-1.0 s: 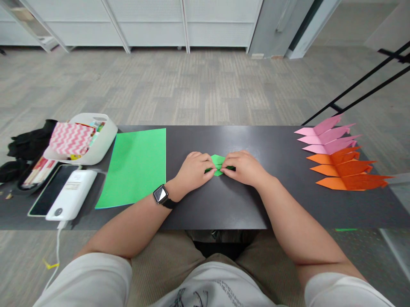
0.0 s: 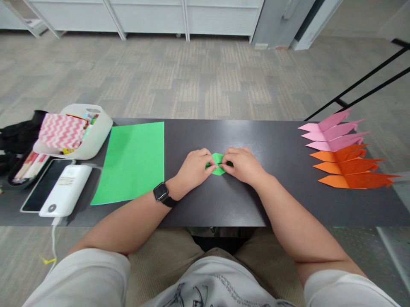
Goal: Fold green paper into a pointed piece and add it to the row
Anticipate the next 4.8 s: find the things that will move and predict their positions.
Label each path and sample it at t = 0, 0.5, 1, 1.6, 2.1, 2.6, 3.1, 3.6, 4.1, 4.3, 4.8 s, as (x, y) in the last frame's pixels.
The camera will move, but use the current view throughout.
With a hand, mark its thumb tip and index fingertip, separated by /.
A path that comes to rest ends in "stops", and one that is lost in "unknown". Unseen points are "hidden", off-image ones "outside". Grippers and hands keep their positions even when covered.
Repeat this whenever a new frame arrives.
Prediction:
left hand: (215, 166)/(213, 167) (215, 168)/(215, 169) (212, 169)/(216, 171) (214, 178)/(217, 173) (215, 178)/(217, 172) (214, 179)/(217, 171) (213, 180)/(217, 172) (213, 180)/(217, 171) (212, 179)/(213, 172) (209, 179)/(210, 173) (205, 174)/(201, 173)
right hand: (222, 166)/(224, 167) (222, 166)/(223, 167) (221, 166)/(223, 167) (221, 165)/(224, 167) (223, 166)/(224, 165) (225, 166)/(226, 166) (232, 167)/(234, 165) (222, 165)/(226, 164) (221, 165)/(222, 164) stops

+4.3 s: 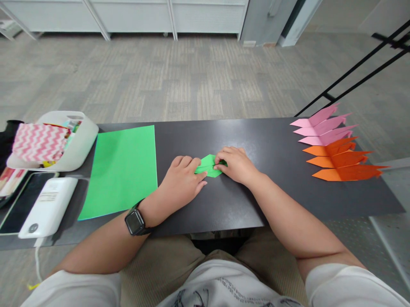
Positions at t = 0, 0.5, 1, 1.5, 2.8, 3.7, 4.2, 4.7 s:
left hand: (205, 182)/(205, 176) (200, 178)/(196, 177) (210, 186)/(209, 177) (217, 192)/(215, 174) (203, 166)/(208, 167) (207, 170)/(208, 169) (209, 171)/(210, 169) (210, 170)/(209, 173)
right hand: (216, 166)/(217, 165) (215, 166)/(217, 165) (221, 168)/(221, 166) (224, 168)/(226, 166) (225, 165)/(214, 165) (218, 168)/(213, 163) (216, 166)/(215, 168) (215, 169)/(214, 171)

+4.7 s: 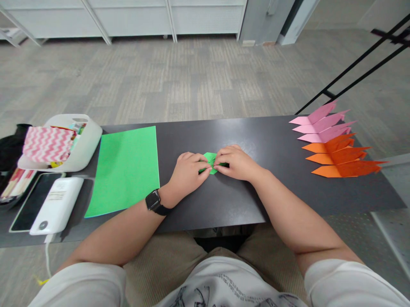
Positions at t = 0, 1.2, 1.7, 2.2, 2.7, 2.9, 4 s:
left hand: (210, 168)/(210, 171) (208, 166)/(206, 167) (202, 168)/(209, 169) stops
right hand: (215, 167)/(214, 169) (215, 164)/(216, 165) (215, 163)/(216, 165) (215, 163)/(216, 165) (216, 163)/(215, 160) (217, 163)/(214, 158) (216, 166)/(212, 165)

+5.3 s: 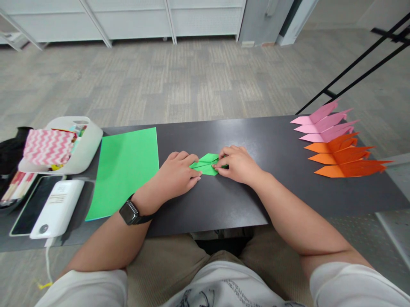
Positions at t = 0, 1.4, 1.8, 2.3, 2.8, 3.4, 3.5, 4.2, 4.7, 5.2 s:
left hand: (199, 177)/(199, 177) (210, 173)/(210, 169) (209, 165)/(208, 167) (208, 161)/(208, 157) (210, 159)/(207, 160) (206, 156)/(206, 158) (206, 156)/(206, 158) (210, 159)/(207, 161) (205, 158)/(205, 157) (209, 164)/(209, 161)
right hand: (217, 169)/(214, 169) (221, 167)/(216, 167) (217, 162)/(217, 165) (217, 160)/(216, 159) (218, 157)/(216, 155) (220, 154)/(218, 156) (219, 154)/(218, 156) (217, 158)/(217, 159) (219, 161)/(219, 155) (221, 163)/(218, 159)

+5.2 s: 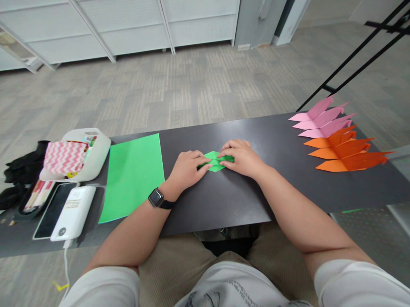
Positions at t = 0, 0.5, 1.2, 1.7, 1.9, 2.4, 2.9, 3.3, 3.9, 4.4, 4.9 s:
folded green paper piece: (215, 161) (215, 161) (218, 160) (217, 160) (217, 160) (216, 155) (210, 150) (218, 168) (214, 164) (213, 158) (213, 158)
left hand: (210, 165)/(210, 163) (210, 164)/(212, 161) (213, 168)/(214, 163) (213, 171)/(214, 163) (214, 173)/(214, 162) (206, 157)/(209, 157) (207, 156)/(206, 150) (210, 171)/(212, 166) (211, 173)/(211, 170) (212, 168)/(212, 167) (212, 168)/(212, 168)
right hand: (221, 163)/(218, 159) (219, 163)/(216, 160) (225, 164)/(220, 156) (226, 164)/(223, 158) (229, 163)/(223, 158) (230, 147)/(225, 135) (218, 151)/(218, 150) (223, 158)/(219, 156) (222, 169)/(217, 167) (220, 167)/(218, 168) (218, 166)/(218, 168)

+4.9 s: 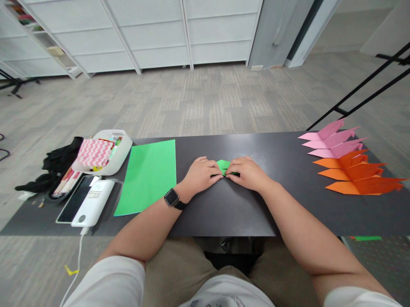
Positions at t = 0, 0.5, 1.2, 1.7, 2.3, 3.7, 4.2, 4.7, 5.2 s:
left hand: (222, 176)/(221, 176) (221, 176)/(219, 177) (221, 173)/(218, 172) (220, 173)/(218, 174) (222, 174)/(220, 175) (220, 171)/(217, 171) (212, 170)/(216, 172) (224, 185)/(230, 177) (226, 190)/(230, 180)

